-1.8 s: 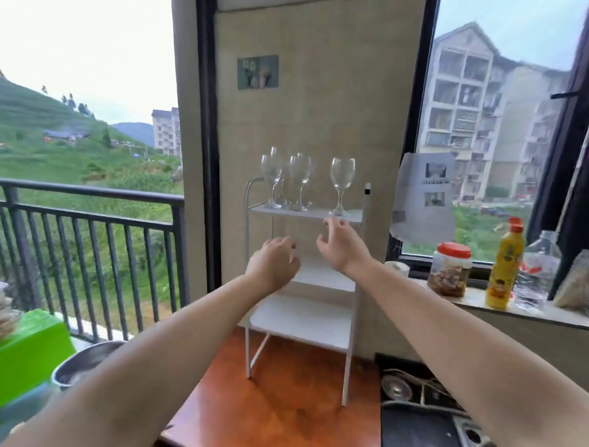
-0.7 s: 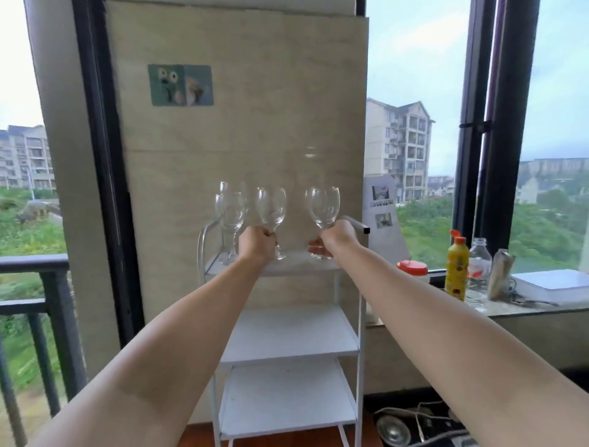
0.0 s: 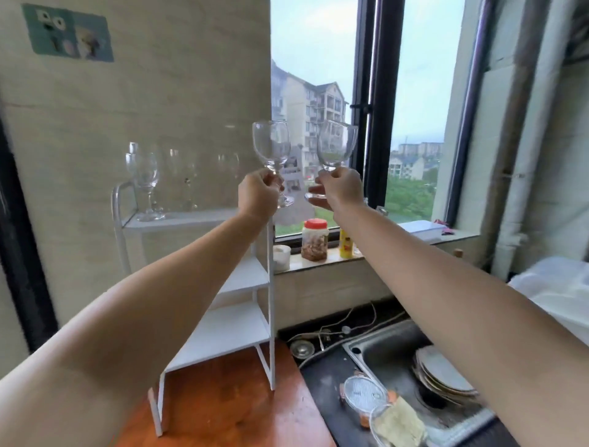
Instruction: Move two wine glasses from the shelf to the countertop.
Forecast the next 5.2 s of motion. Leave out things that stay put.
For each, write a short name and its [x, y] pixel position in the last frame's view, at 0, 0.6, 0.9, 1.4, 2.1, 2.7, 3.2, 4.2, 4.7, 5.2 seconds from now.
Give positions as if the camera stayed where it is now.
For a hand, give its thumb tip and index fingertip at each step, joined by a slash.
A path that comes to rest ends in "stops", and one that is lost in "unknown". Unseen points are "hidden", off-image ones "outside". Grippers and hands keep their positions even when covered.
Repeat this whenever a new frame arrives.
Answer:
clear wine glass: [273, 157] outside outside outside hidden hidden outside outside outside outside
clear wine glass: [335, 156] outside hidden hidden hidden hidden hidden outside outside outside
left hand: [276, 180]/[282, 187] outside outside outside unknown
right hand: [322, 175]/[318, 181] outside unknown

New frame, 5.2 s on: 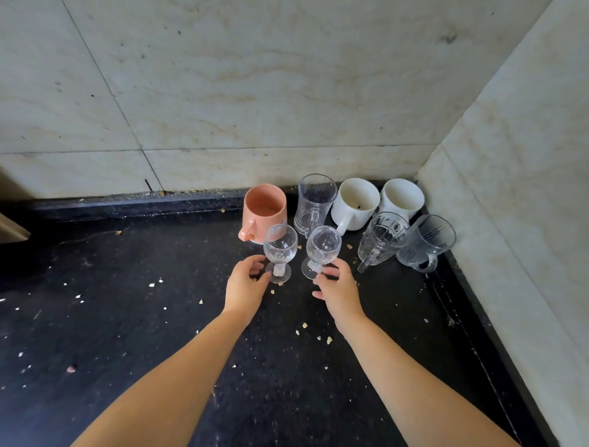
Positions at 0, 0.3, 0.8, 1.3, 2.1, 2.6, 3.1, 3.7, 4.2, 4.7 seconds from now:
left hand: [268, 272]/[264, 256] [243, 285]/[244, 272] [155, 338]/[152, 314] outside unknown
right hand: [316, 274]/[323, 256] [319, 304]/[308, 301] [244, 318]/[237, 297] outside unknown

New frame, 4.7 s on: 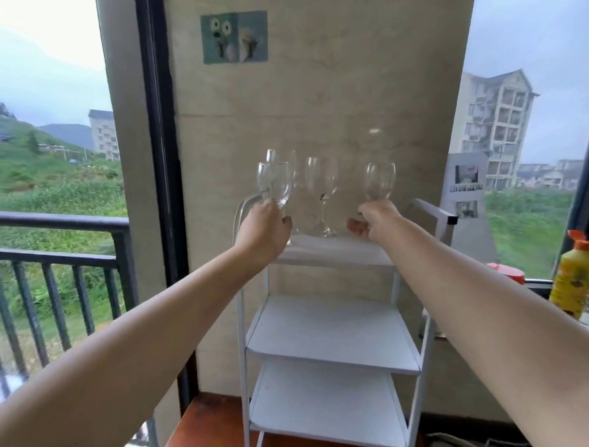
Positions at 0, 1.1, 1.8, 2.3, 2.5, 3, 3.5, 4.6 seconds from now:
clear wine glass: [274, 194] [293, 176] outside hidden hidden hidden hidden hidden
clear wine glass: [378, 188] [385, 175] hidden hidden hidden hidden hidden hidden
left hand: [285, 213]/[276, 219] [306, 204]/[316, 224] outside unknown
right hand: [359, 216]/[357, 205] [370, 199]/[363, 211] outside unknown

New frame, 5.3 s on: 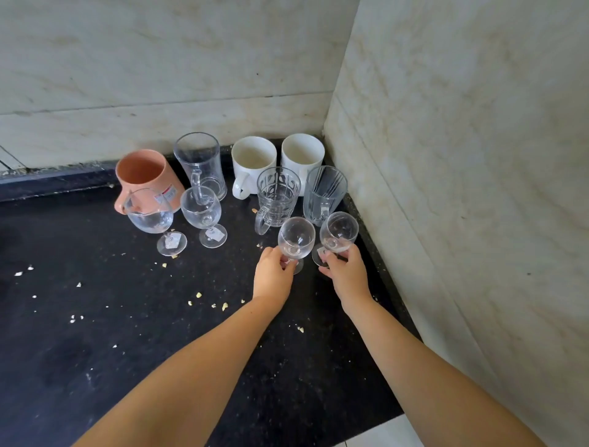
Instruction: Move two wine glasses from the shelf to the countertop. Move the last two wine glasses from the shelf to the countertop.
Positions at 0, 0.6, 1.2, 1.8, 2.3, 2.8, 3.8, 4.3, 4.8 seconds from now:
left hand: [292, 257]/[289, 256] [164, 324]/[159, 299] unknown
right hand: [324, 251]/[330, 242] [244, 313]/[253, 305] unknown

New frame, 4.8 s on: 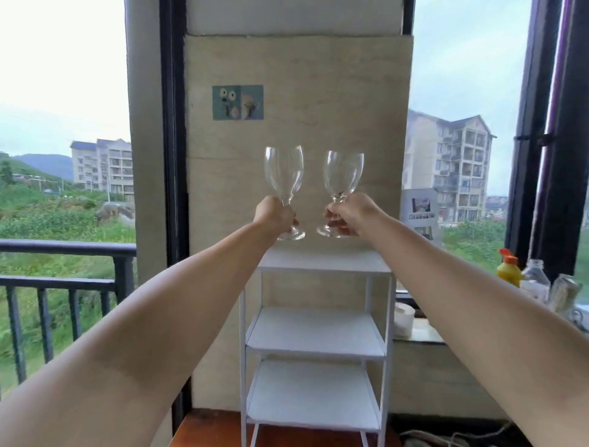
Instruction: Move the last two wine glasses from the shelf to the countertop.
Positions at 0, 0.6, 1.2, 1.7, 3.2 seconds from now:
large clear wine glass: [285, 182] [464, 335] hidden hidden hidden
large clear wine glass: [342, 185] outside hidden hidden hidden
left hand: [285, 213]/[295, 221] [469, 382]/[493, 422] unknown
right hand: [331, 210]/[327, 214] outside unknown

